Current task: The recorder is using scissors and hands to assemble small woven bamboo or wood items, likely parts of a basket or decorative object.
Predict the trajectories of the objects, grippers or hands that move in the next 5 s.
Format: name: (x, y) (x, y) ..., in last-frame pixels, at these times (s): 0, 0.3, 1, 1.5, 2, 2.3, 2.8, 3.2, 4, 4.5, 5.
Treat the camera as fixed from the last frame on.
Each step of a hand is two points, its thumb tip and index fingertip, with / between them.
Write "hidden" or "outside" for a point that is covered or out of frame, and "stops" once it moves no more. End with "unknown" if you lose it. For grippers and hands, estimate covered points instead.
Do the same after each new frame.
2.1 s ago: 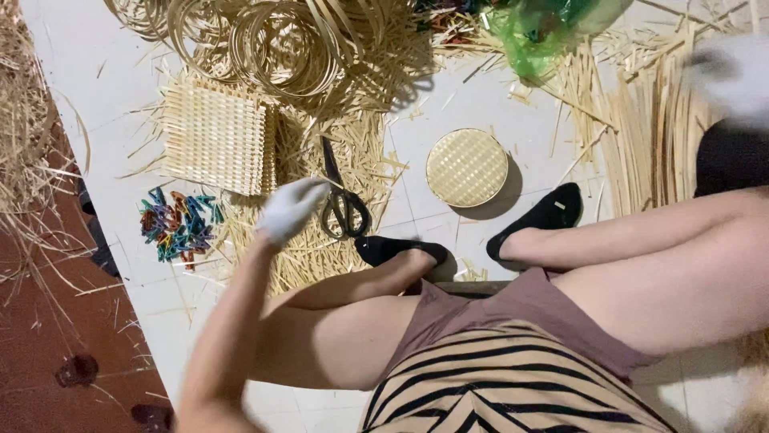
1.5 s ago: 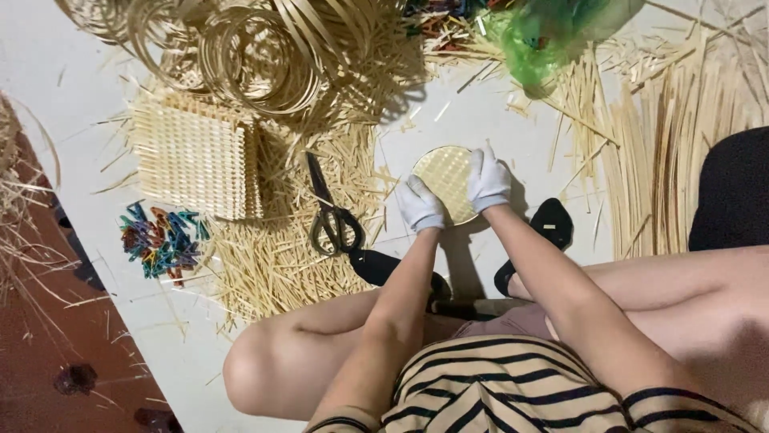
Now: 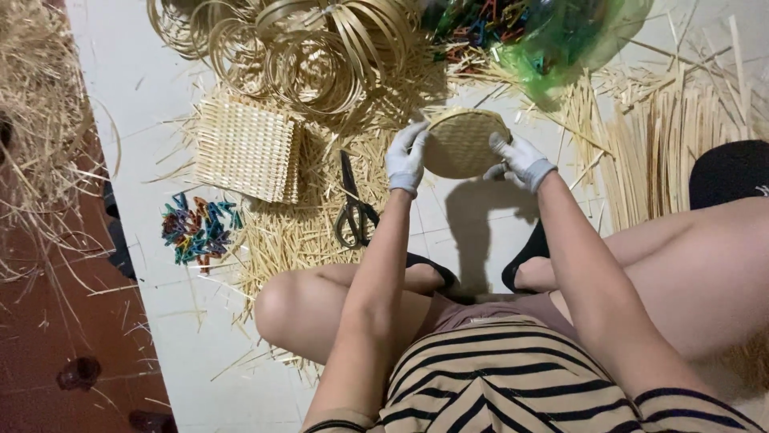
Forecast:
round woven bamboo tray: (465, 143) (465, 141) (462, 140) (457, 139) (455, 51) (457, 111) (458, 119) (438, 106) (443, 121) (457, 117) (472, 97)
round wooden mold with block handle: hidden hidden (462, 136) (451, 137) (457, 59) (451, 104) (452, 116) (438, 104) (444, 118) (452, 107) (460, 87)
large black scissors: (352, 204) (352, 204) (352, 204) (352, 204) (352, 204) (352, 204) (352, 204) (349, 170) (331, 260) (303, 173) (422, 150)
left hand: (425, 133)/(424, 123) (423, 128)/(423, 124) (394, 204)/(376, 170) (430, 204)/(415, 171) (414, 183)/(399, 155) (423, 186)/(408, 156) (378, 205)/(381, 173) (362, 196)/(346, 192) (339, 271)/(332, 272) (313, 172)/(313, 175) (413, 170)/(398, 169)
right hand: (489, 135)/(486, 131) (501, 126)/(492, 124) (481, 168)/(477, 152) (443, 149)/(463, 113) (439, 93)/(469, 40) (441, 118)/(455, 65) (439, 134)/(454, 83) (460, 149)/(463, 133) (472, 137)/(466, 134) (469, 123)/(464, 90) (493, 104)/(486, 76)

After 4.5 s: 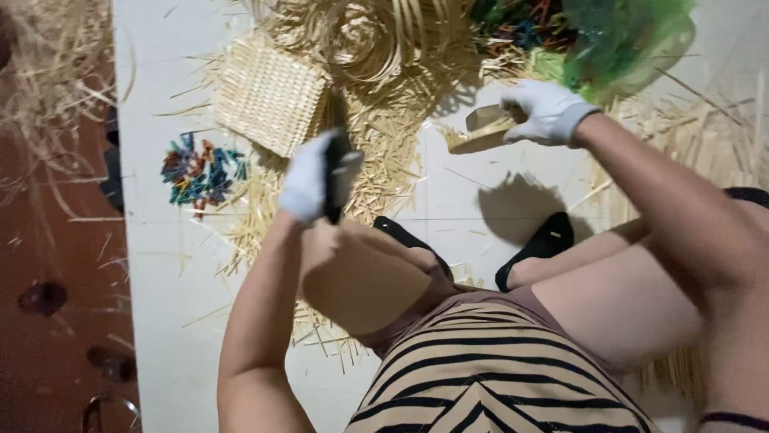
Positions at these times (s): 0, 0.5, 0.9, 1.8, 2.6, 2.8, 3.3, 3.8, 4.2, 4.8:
round woven bamboo tray: (490, 132) (515, 115) (506, 107) (519, 81) (520, 63) (519, 62) (544, 58) (531, 65) (520, 62) (528, 79)
round wooden mold with block handle: (488, 121) (504, 103) (490, 97) (497, 79) (499, 60) (496, 51) (517, 51) (505, 55) (496, 49) (504, 73)
large black scissors: (338, 150) (452, 154) (458, 157) (467, 144) (467, 139) (468, 140) (460, 143) (468, 147) (467, 139) (467, 146)
left hand: (350, 152)/(348, 156) (444, 173)/(426, 170) (448, 174)/(439, 173) (457, 162)/(454, 159) (458, 162)/(451, 163) (461, 158)/(453, 160) (450, 167)/(444, 166) (461, 167)/(450, 171) (457, 162)/(448, 159) (457, 165)/(451, 155)
right hand: (504, 140)/(505, 108) (535, 126)/(533, 97) (520, 118)/(515, 90) (531, 85)/(535, 41) (521, 90)/(531, 2) (507, 89)/(526, 2) (549, 81)/(558, 25) (534, 96)/(541, 14) (511, 96)/(530, 6) (534, 100)/(535, 37)

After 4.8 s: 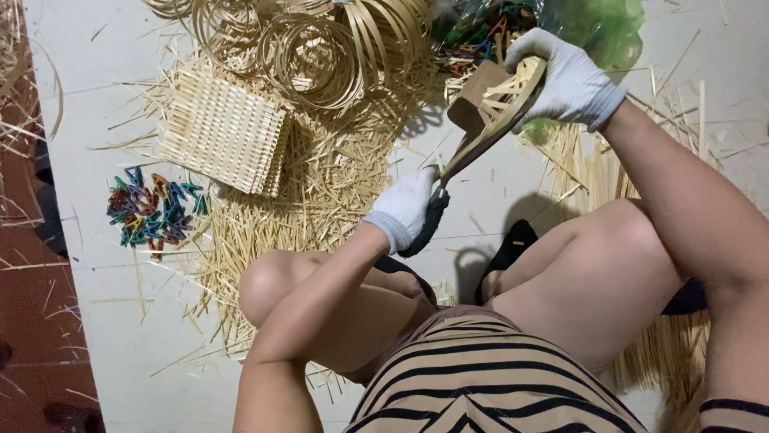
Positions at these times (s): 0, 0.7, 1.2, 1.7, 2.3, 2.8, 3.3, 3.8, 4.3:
round woven bamboo tray: (505, 106) (507, 88) (507, 87) (515, 93) (516, 84) (505, 89) (522, 90) (505, 102) (516, 107)
round wooden mold with block handle: (481, 99) (486, 77) (474, 88) (482, 94) (483, 81) (477, 74) (493, 82) (477, 88) (486, 98)
left hand: (440, 195)/(432, 183) (442, 196)/(429, 197) (441, 194)/(429, 193) (443, 192)/(438, 167) (439, 192)/(427, 193) (438, 188)/(429, 182) (427, 199)/(420, 190) (439, 191)/(432, 185) (444, 194)/(437, 180)
right hand: (512, 128)/(511, 66) (511, 122)/(516, 46) (510, 120)/(530, 10) (537, 101)/(529, 48) (516, 113)/(529, 35) (504, 117)/(521, 41) (530, 114)/(540, 71) (500, 118)/(514, 77) (519, 121)/(523, 81)

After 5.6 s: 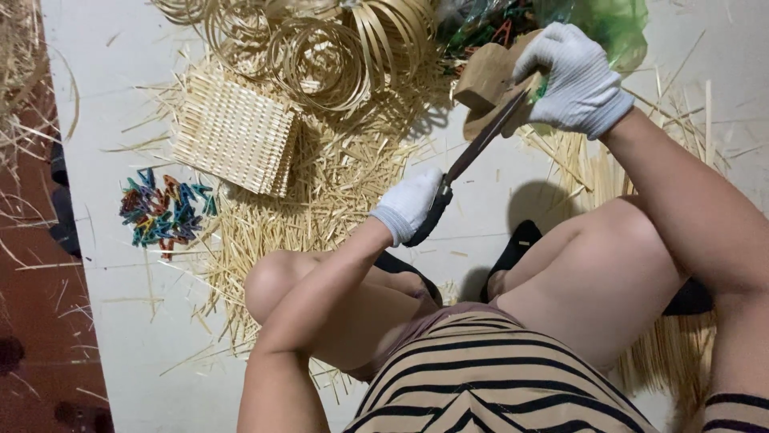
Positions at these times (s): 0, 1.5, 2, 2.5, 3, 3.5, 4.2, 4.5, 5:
round woven bamboo tray: (511, 96) (442, 96) (440, 165) (437, 172) (438, 164) (435, 176) (431, 171) stops
round wooden mold with block handle: (490, 82) (437, 122) (436, 174) (434, 182) (438, 165) (433, 168) (326, 140) stops
large black scissors: (457, 170) (324, 170) stops
left hand: (449, 193)/(437, 189) (406, 89)/(414, 81) (415, 141)/(419, 146) (422, 143)/(423, 155) (440, 145)/(431, 127) (438, 179)/(451, 159) (399, 148)/(400, 142) (410, 147)/(406, 148) (411, 144)/(406, 145)
right hand: (506, 119)/(522, 77) (481, 101)/(468, 82) (456, 136)/(454, 137) (454, 142)/(452, 150) (453, 137)/(453, 140) (449, 147)/(447, 149) (450, 139)/(449, 142) (428, 130)/(427, 136) (456, 159)/(462, 160)

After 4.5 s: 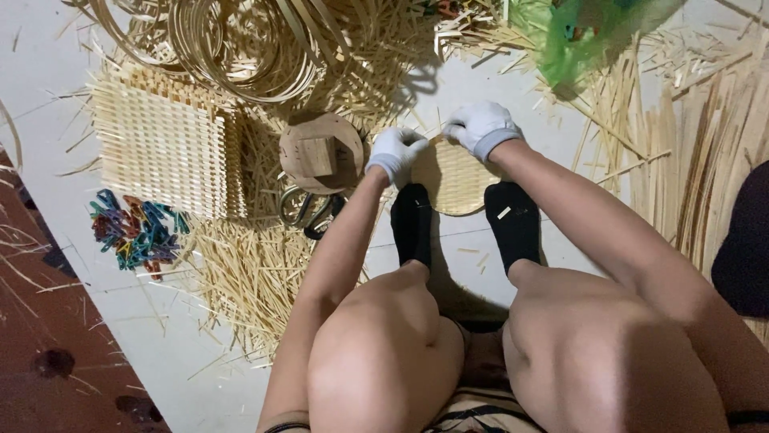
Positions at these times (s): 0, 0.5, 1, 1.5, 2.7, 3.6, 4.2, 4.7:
long thin bamboo strip: hidden hidden hidden hidden hidden hidden (573, 138) (562, 121)
left hand: (426, 143)/(423, 141) (427, 139)/(422, 136) (430, 132)/(425, 128) (428, 145)/(423, 140) (421, 147)/(417, 142) (421, 147)/(414, 146) (432, 150)/(424, 138) (424, 160)/(421, 141)
right hand: (444, 131)/(445, 134) (489, 155)/(498, 151) (481, 134)/(480, 129) (455, 137)/(457, 136) (617, 121)/(613, 123) (702, 167)/(714, 161) (509, 134)/(511, 125) (486, 133)/(487, 125)

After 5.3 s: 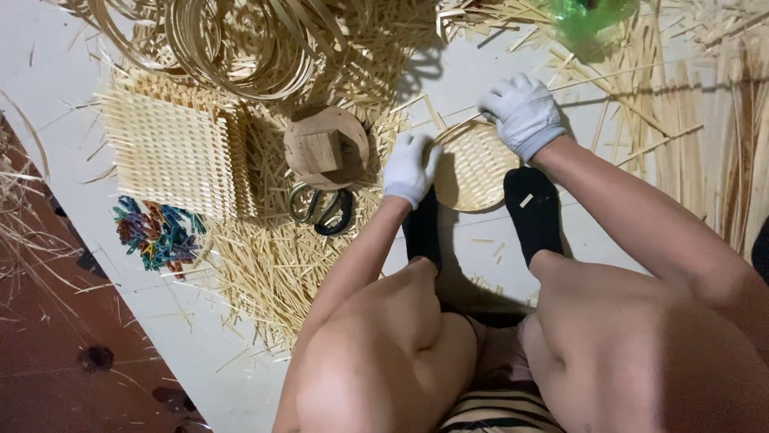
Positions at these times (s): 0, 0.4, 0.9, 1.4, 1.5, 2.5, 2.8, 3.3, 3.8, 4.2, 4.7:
round woven bamboo tray: (473, 165) (467, 165) (464, 164) (467, 168) (467, 166) (468, 164) (469, 162) (465, 164) (497, 141) (487, 152) (486, 154)
long thin bamboo strip: (577, 83) (564, 134) (558, 165) (553, 158) (553, 156) (551, 154) (549, 152) (548, 154) (571, 81) (555, 69) (535, 120)
teal plastic clothespin: hidden hidden hidden hidden hidden (540, 50) (555, 41) (464, 117) (447, 138) (438, 167) hidden
left hand: (438, 148)/(431, 136) (434, 137)/(436, 129) (434, 135)/(436, 128) (430, 139)/(435, 132) (430, 139)/(435, 132) (430, 137)/(436, 127) (429, 137)/(436, 127) (443, 133)/(440, 127) (430, 136)/(429, 138) (452, 140)/(442, 138) (446, 138)/(438, 137)
right hand: (490, 113)/(485, 109) (480, 131)/(488, 118) (474, 123)/(477, 116) (546, 13)/outside outside (528, 69)/(545, 29) (530, 65)/(550, 30) (457, 132)/(465, 116) (488, 88)/(485, 91) (479, 110)/(492, 101) (514, 118)/(519, 102)

